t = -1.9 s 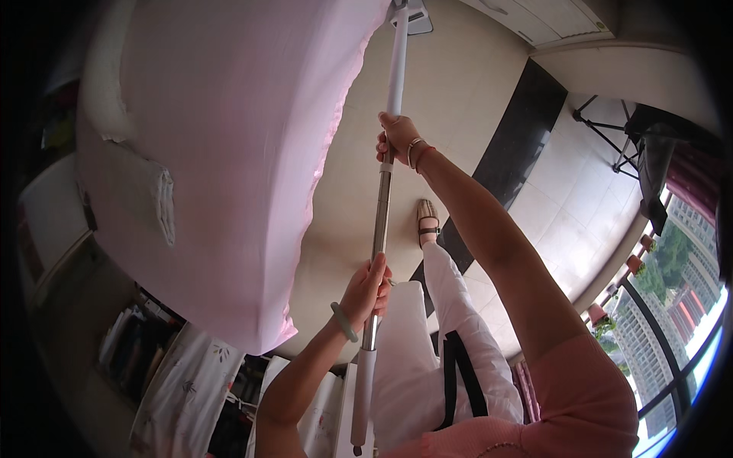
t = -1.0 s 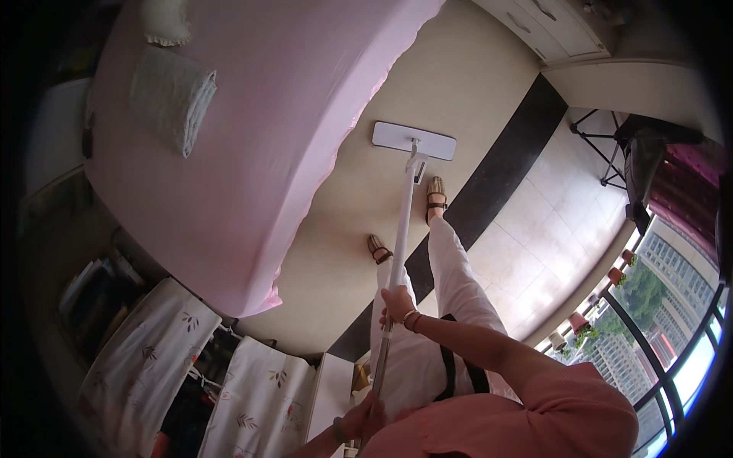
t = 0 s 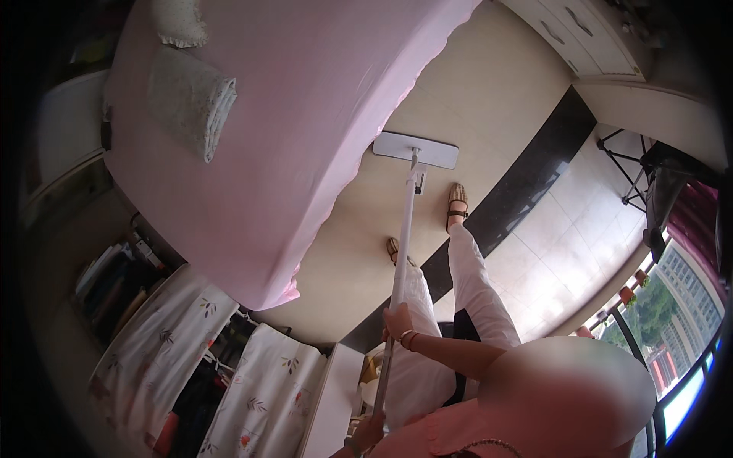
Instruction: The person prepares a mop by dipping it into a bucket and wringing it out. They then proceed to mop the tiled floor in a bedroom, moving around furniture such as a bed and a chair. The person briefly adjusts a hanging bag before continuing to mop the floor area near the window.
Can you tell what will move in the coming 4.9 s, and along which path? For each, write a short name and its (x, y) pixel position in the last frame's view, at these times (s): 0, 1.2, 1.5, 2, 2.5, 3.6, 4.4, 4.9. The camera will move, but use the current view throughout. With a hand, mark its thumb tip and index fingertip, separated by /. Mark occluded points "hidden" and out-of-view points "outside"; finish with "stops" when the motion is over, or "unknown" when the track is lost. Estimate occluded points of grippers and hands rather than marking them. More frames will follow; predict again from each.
white flat mop: (403, 252) (400, 262) (452, 157) (510, 161) (415, 270) (531, 224) (362, 286) (421, 217)
left hand: (378, 413)/(383, 423) (379, 415)/(376, 417) (427, 286)/(424, 310) (465, 267)/(452, 286) (348, 394)/(343, 405) (471, 307)/(455, 318) (314, 394)/(309, 403) (381, 320)/(377, 331)
right hand: (384, 310)/(394, 311) (382, 309)/(392, 307) (437, 169)/(441, 173) (492, 163)/(490, 172) (383, 303)/(384, 308) (510, 219)/(505, 225) (340, 303)/(340, 309) (412, 212)/(413, 217)

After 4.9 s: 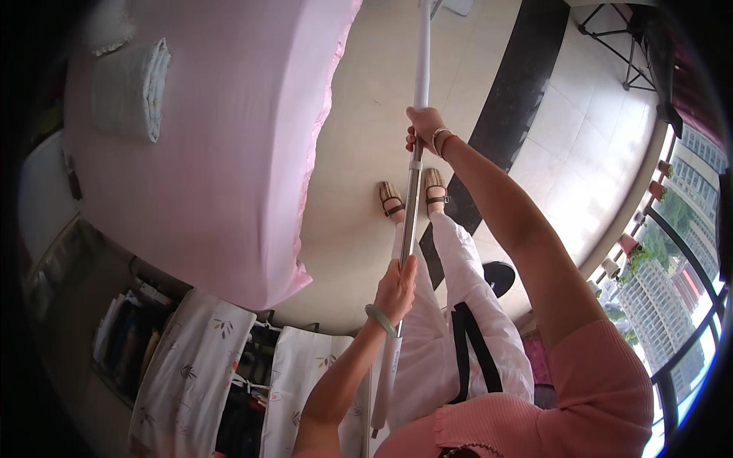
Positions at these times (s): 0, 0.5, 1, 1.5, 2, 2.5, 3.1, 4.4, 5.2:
white flat mop: (420, 103) (393, 233) (374, 174) (375, 269) (350, 234) (358, 301) (383, 252) (378, 302) (480, 193)
left hand: (411, 258)/(410, 279) (396, 411)/(396, 420) (393, 328)/(401, 349) (388, 414)/(394, 429) (364, 362)/(372, 377) (363, 423)/(369, 436) (366, 372)/(367, 384) (354, 429)/(357, 440) (438, 310)/(427, 326)
right hand: (408, 111)/(411, 120) (380, 278)/(388, 282) (367, 192)/(371, 200) (369, 309)/(378, 304) (347, 247)/(352, 249) (353, 331)/(363, 326) (373, 263)/(376, 267) (362, 339)/(365, 340) (464, 190)/(463, 197)

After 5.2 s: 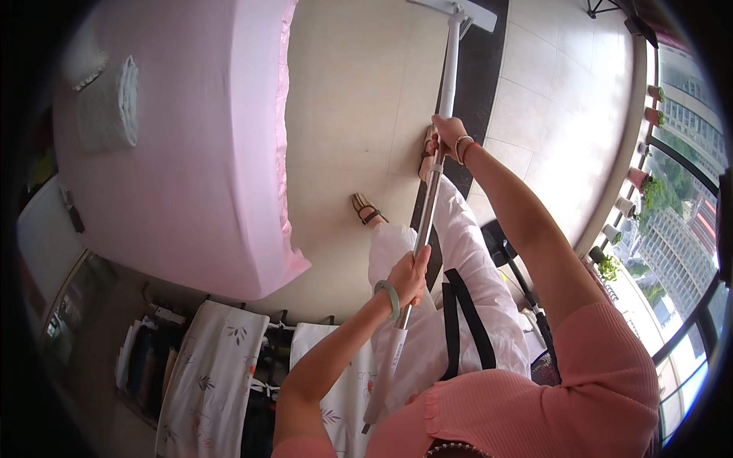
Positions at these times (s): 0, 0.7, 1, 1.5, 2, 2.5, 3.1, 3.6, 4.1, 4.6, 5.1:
white flat mop: (446, 112) (362, 252) (383, 156) (360, 290) (329, 194) (341, 308) (326, 247) (329, 318) (300, 250) (335, 309) (340, 223)
left hand: (426, 248)/(420, 272) (339, 395)/(339, 407) (364, 293)/(369, 309) (365, 417)/(370, 428) (338, 321)/(353, 334) (351, 417)/(356, 430) (337, 356)/(345, 366) (348, 422)/(353, 433) (329, 354)/(336, 366) (350, 417)/(356, 428) (348, 332)/(353, 347)
right hand: (433, 121)/(435, 129) (345, 282)/(349, 288) (376, 158)/(380, 164) (353, 318)/(357, 324) (327, 191)/(330, 197) (336, 334)/(343, 335) (334, 245)/(335, 254) (333, 343)/(337, 352) (309, 251)/(313, 258) (337, 336)/(342, 339) (345, 219)/(348, 225)

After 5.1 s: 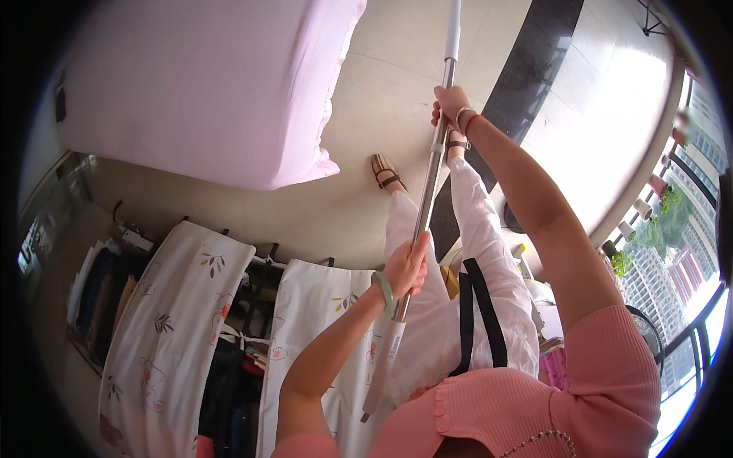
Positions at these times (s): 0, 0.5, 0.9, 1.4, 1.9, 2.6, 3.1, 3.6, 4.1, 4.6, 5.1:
white flat mop: (449, 74) (403, 214) (429, 175) (485, 145) (459, 193) (502, 172) (333, 244) (402, 175) (358, 240) (401, 156) (350, 231)
left hand: (425, 234)/(421, 264) (357, 379)/(356, 394) (377, 342)/(371, 359) (429, 302)/(420, 321) (404, 366)/(397, 390) (417, 295)/(402, 312) (268, 383)/(264, 393) (331, 309)/(325, 324) (306, 380)/(304, 393) (335, 301)/(331, 321) (306, 374)/(309, 393)
right hand: (434, 90)/(436, 99) (379, 251)/(379, 263) (404, 202)/(403, 214) (458, 162)/(456, 175) (432, 226)/(431, 237) (471, 181)/(465, 189) (305, 274)/(304, 282) (380, 185)/(377, 197) (334, 270)/(333, 279) (377, 166)/(374, 174) (330, 257)/(331, 266)

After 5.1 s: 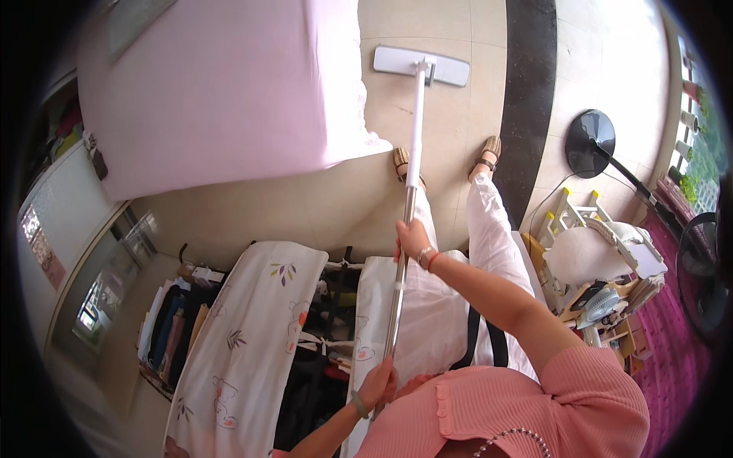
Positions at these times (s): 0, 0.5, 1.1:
white flat mop: (411, 187) (407, 107) (416, 216)
left hand: (388, 358)/(393, 381) (389, 273)/(395, 298) (387, 377)/(386, 394)
right hand: (397, 222)/(401, 233) (396, 132)/(399, 142) (400, 251)/(403, 264)

